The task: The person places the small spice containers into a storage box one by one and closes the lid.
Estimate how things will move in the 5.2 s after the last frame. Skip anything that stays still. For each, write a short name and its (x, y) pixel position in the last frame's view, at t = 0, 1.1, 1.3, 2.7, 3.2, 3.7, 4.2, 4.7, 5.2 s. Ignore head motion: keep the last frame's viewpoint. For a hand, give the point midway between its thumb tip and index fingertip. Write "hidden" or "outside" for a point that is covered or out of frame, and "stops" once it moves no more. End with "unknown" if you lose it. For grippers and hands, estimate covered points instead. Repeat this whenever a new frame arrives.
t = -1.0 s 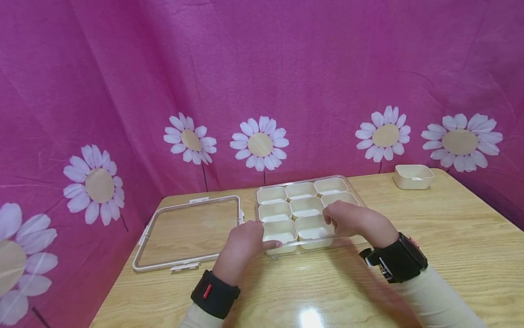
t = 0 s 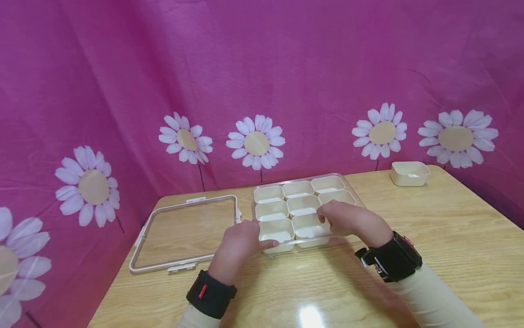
small cream spice container: (311, 230) (306, 226) (301, 220) stops
small cream spice container: (410, 173) (410, 173) (410, 173) (409, 174) (411, 176) (411, 177) (395, 181) (374, 174) (357, 171)
right hand: (329, 222) (325, 216) (331, 202) (421, 179) (420, 182) (417, 184) (402, 187) (384, 181) (368, 178)

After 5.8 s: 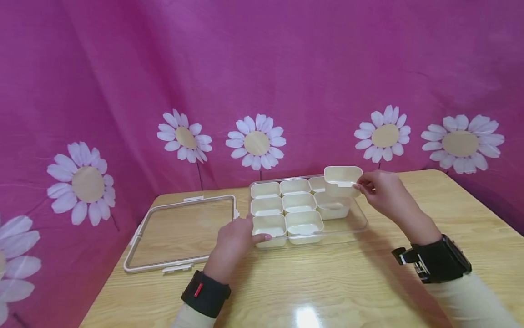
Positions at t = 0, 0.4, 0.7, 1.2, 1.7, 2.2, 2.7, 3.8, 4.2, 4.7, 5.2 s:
small cream spice container: (343, 180) (339, 183) (339, 184) (339, 186) (335, 191) (331, 197) (331, 198) (325, 204) (326, 205) stops
clear plastic storage box: (305, 210) (303, 209) (298, 207) (293, 207) stops
left hand: (266, 226) (263, 222) (260, 221) (256, 223) (255, 225) stops
right hand: (356, 188) (353, 189) (353, 190) (351, 192) (348, 197) (343, 202) (343, 204) (338, 210) (339, 211) stops

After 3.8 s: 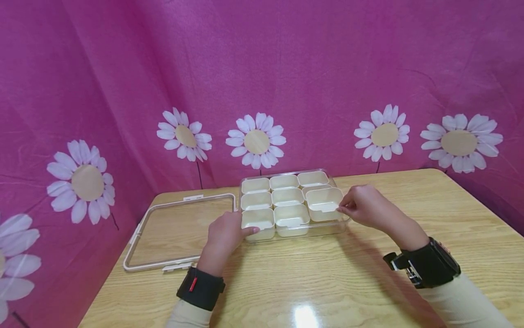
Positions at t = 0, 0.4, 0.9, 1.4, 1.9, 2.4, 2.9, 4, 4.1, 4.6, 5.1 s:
small cream spice container: (325, 203) (326, 204) (326, 206) (326, 208) (326, 211) (325, 212) stops

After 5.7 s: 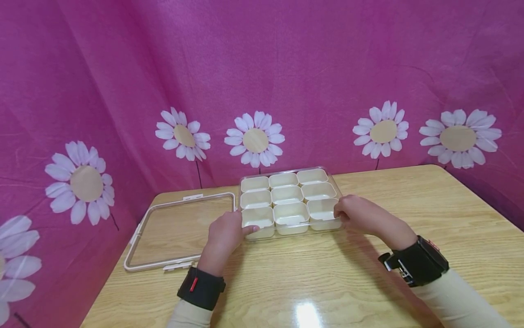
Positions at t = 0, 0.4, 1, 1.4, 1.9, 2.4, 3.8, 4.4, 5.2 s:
left hand: (254, 225) (254, 223) (255, 224) (255, 223) (254, 222) (254, 221) (255, 219) (254, 219) (175, 214)
right hand: (341, 217) (342, 217) (339, 216) (338, 215) (330, 206) (328, 206) (313, 214) (313, 212) (281, 239)

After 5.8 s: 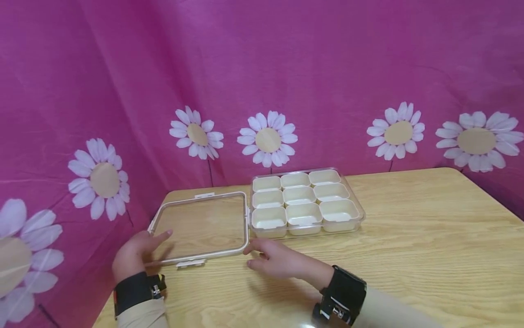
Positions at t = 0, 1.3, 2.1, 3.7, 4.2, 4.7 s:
clear lid with white rim and clips: (200, 228) (193, 240) (194, 239) (192, 229) (208, 205) (233, 190)
left hand: (172, 233) (156, 241) (155, 237) unknown
right hand: (250, 255) (246, 251) (247, 240) (245, 233) (264, 207) (290, 188)

